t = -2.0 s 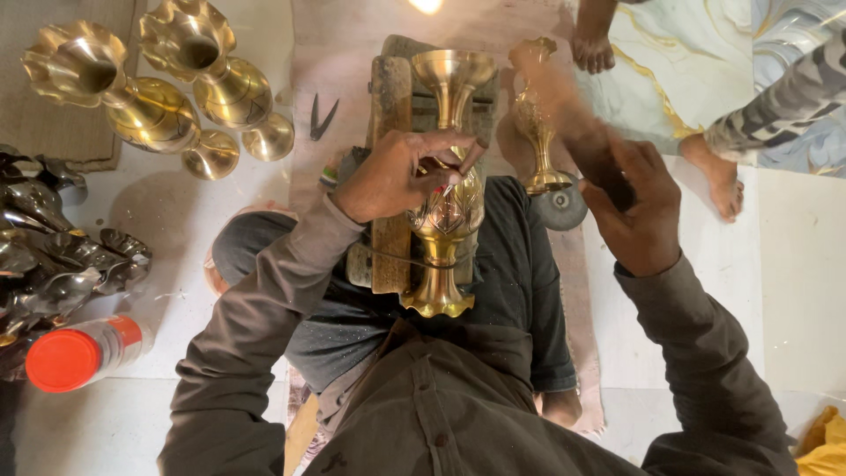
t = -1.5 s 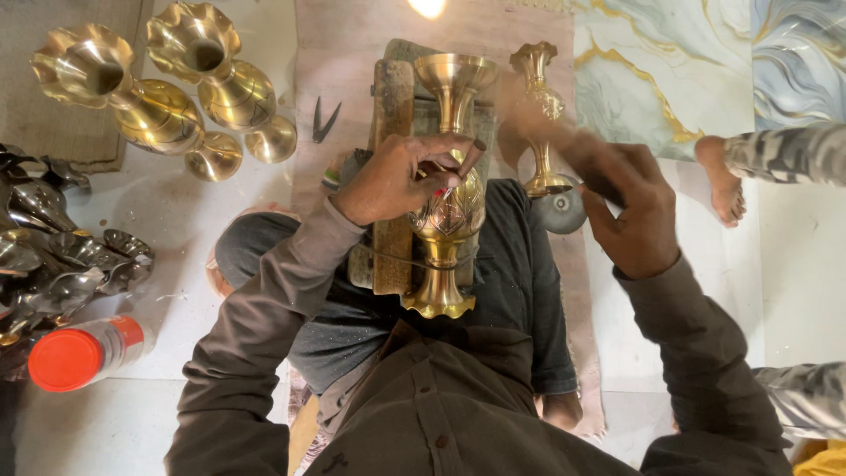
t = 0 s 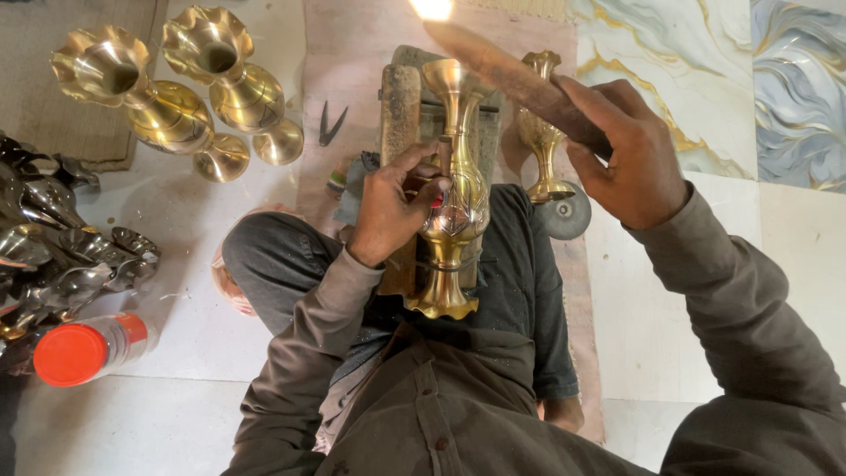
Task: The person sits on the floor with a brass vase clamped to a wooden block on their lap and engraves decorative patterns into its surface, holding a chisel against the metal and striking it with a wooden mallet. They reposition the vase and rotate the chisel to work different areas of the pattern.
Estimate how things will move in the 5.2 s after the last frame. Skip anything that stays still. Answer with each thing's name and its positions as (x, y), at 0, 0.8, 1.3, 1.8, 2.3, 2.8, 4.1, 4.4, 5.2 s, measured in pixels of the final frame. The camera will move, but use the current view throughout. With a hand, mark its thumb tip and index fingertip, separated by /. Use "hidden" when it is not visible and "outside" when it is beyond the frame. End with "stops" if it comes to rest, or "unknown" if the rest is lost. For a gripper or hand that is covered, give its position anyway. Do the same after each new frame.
wooden mallet: (529, 90) (526, 148) (511, 109) (501, 91) (513, 83) (506, 113) (523, 121) (568, 114) (527, 168)
small metal chisel: (446, 159) (448, 148) (450, 151) (445, 149) (451, 150) (454, 155) (461, 158) (473, 163) (459, 155)
left hand: (445, 184)/(437, 141) (451, 171)/(442, 123) (451, 170)/(444, 125) (448, 170)/(436, 130) (452, 173)/(444, 128) (455, 178)/(446, 135) (459, 184)/(456, 141) (466, 181)/(472, 137) (456, 177)/(459, 133)
right hand: (577, 147)/(570, 82) (587, 157)/(552, 131) (583, 124)/(532, 88) (577, 118)/(542, 72) (582, 128)/(553, 64) (597, 128)/(548, 91) (600, 139)/(564, 102) (596, 176)/(601, 112) (576, 202)/(560, 159)

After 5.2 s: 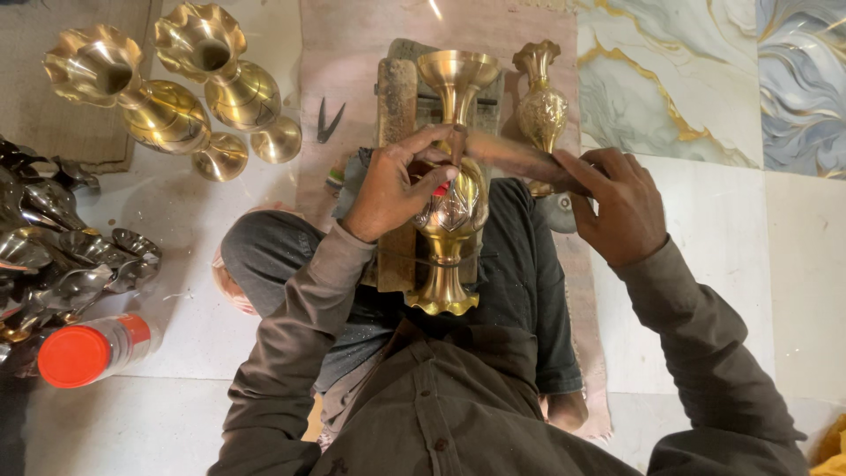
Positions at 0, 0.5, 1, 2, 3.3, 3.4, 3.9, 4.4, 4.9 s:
wooden mallet: (526, 161) (520, 124) (560, 117) (526, 79) (511, 177) (507, 164) (492, 164) (491, 160) (522, 161)
small metal chisel: (457, 149) (462, 154) (470, 160) (456, 150) (379, 130) (382, 132) (391, 140) (384, 144) (426, 144)
left hand: (455, 172)/(457, 127) (460, 173)/(462, 127) (464, 179)/(476, 133) (453, 174)/(453, 129) (390, 126)/(364, 93) (393, 124)/(372, 97) (403, 121)/(380, 102) (395, 128)/(367, 114) (437, 155)/(425, 120)
right hand: (577, 195)/(560, 152) (583, 157)/(555, 108) (582, 166)/(588, 107) (578, 134)/(562, 69) (525, 213)/(534, 177) (498, 218)/(506, 198) (462, 222)/(468, 206) (458, 227)/(469, 200) (552, 204)/(554, 160)

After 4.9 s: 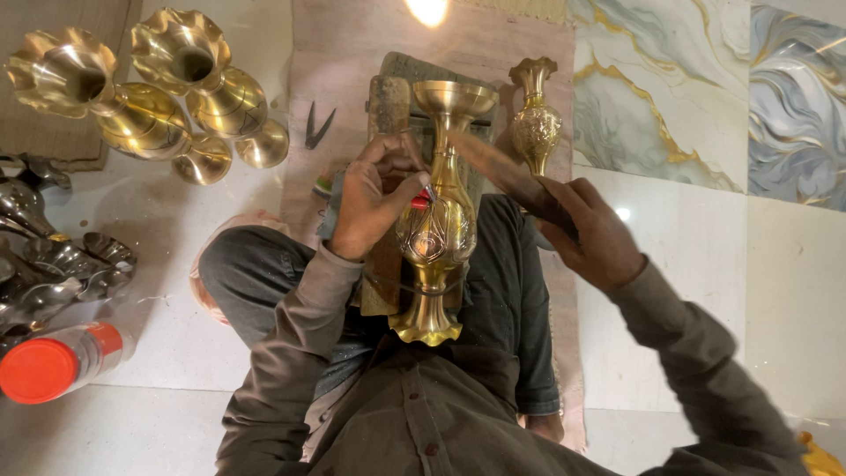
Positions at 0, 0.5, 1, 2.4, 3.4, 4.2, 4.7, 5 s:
wooden mallet: (513, 181) (529, 178) (484, 98) (476, 138) (476, 72) (550, 150) (595, 178) (548, 207)
small metal chisel: (416, 163) (428, 161) (426, 161) (413, 176) (424, 161) (466, 165) (483, 176) (485, 193)
left hand: (428, 175)/(417, 137) (434, 178)/(422, 132) (434, 175)/(418, 131) (425, 188)/(391, 155) (433, 177)/(409, 138) (464, 182)/(483, 137) (470, 194)/(500, 156) (469, 204)/(500, 187)
right hand: (541, 227)/(545, 183) (599, 178)/(561, 156) (562, 118)/(510, 67) (549, 121)/(497, 108) (560, 95)/(510, 40) (604, 190)/(589, 138) (576, 232)/(602, 194) (574, 255)/(584, 216)

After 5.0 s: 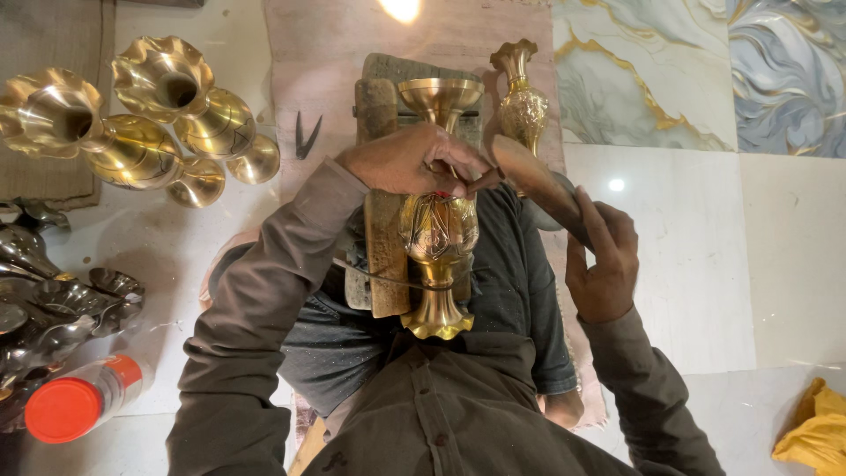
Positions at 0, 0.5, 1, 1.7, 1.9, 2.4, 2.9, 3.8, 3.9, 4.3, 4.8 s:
wooden mallet: (545, 189) (525, 217) (565, 178) (521, 179) (528, 168) (455, 72) (446, 86) (500, 130) (483, 88) (436, 95) (428, 135)
small metal chisel: (481, 182) (475, 173) (477, 171) (424, 152) (422, 153) (408, 154) (407, 158) (401, 164) (400, 167) (398, 169) (400, 198)
left hand: (466, 196)/(495, 175) (464, 188)/(496, 151) (465, 187)/(495, 155) (435, 167)/(427, 130) (433, 164)/(416, 125) (425, 164)/(402, 122) (419, 169)/(393, 133) (415, 178)/(391, 141) (414, 178)/(386, 140) (413, 182)/(384, 151) (414, 197)/(399, 193)
right hand: (575, 233)/(581, 194) (550, 260)/(551, 215) (587, 225)/(590, 189) (584, 198)/(550, 168) (594, 163)/(556, 148) (527, 78)/(453, 63) (511, 82)/(445, 48) (563, 106)/(511, 99) (563, 83)/(512, 59) (514, 102)/(446, 62) (461, 114)/(437, 97)

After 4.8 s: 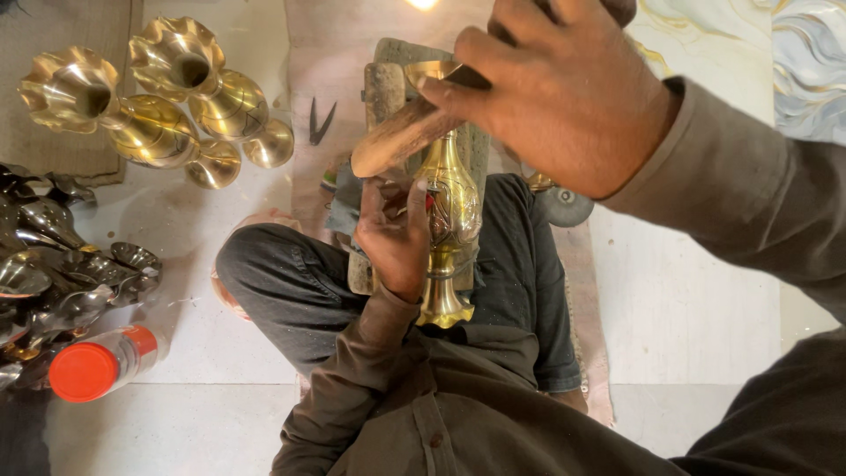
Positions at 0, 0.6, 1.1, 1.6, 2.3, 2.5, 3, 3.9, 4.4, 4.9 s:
wooden mallet: (430, 119) (414, 133) (460, 97) (506, 93) (501, 99) (501, 103) (516, 74) (495, 118) (500, 114) (533, 84)
small metal chisel: (407, 185) (406, 186) (414, 164) (435, 142) (449, 144) (449, 144) (453, 145) (456, 155) (458, 157) (458, 165)
left hand: (421, 185)/(406, 180) (423, 183)/(407, 180) (430, 169)/(403, 139) (440, 164)/(430, 124) (452, 166)/(453, 123) (451, 168)/(449, 124) (453, 170)/(454, 128) (456, 179)/(456, 134) (456, 180)/(457, 138) (457, 189)/(461, 145)
right hand: (463, 98)/(439, 80) (473, 109)/(427, 87) (532, 70)/(484, 57) (592, 104)/(532, 67) (579, 126)/(546, 81) (572, 128)/(539, 81) (565, 141)/(559, 66) (567, 149)/(535, 104) (569, 147)/(544, 100) (551, 151)/(562, 82)

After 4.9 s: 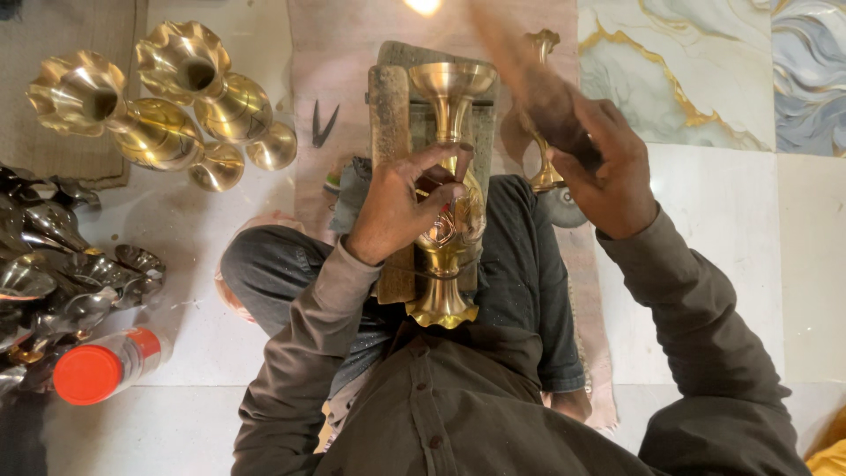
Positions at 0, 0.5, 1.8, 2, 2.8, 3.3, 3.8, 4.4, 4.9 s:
wooden mallet: (535, 86) (529, 92) (502, 133) (505, 140) (499, 213) (462, 302) (465, 274) (472, 258) (477, 231)
small metal chisel: (461, 167) (458, 165) (458, 171) (451, 168) (359, 251) (396, 317) (396, 316) (389, 305) (384, 274)
partly engraved brass vase: (447, 210) (447, 210) (447, 210) (447, 210) (447, 210) (442, 204) (441, 201) (438, 181) (441, 160)
wooden support block: (410, 182) (410, 182) (410, 182) (410, 182) (410, 182) (408, 176) (408, 174) (406, 170) (407, 155)
left hand: (460, 190)/(464, 147) (457, 185)/(459, 139) (456, 193)/(456, 147) (450, 192)/(447, 152) (361, 250)/(360, 240) (424, 321)/(410, 298) (399, 305)/(408, 293) (394, 289)/(398, 277) (401, 274)/(398, 248)
right hand: (554, 153)/(564, 84) (561, 159)/(565, 91) (573, 158)/(549, 112) (580, 170)/(551, 129) (507, 273)/(514, 229) (455, 316)/(468, 290) (463, 299)/(475, 282) (450, 287)/(462, 254) (455, 264)/(469, 246)

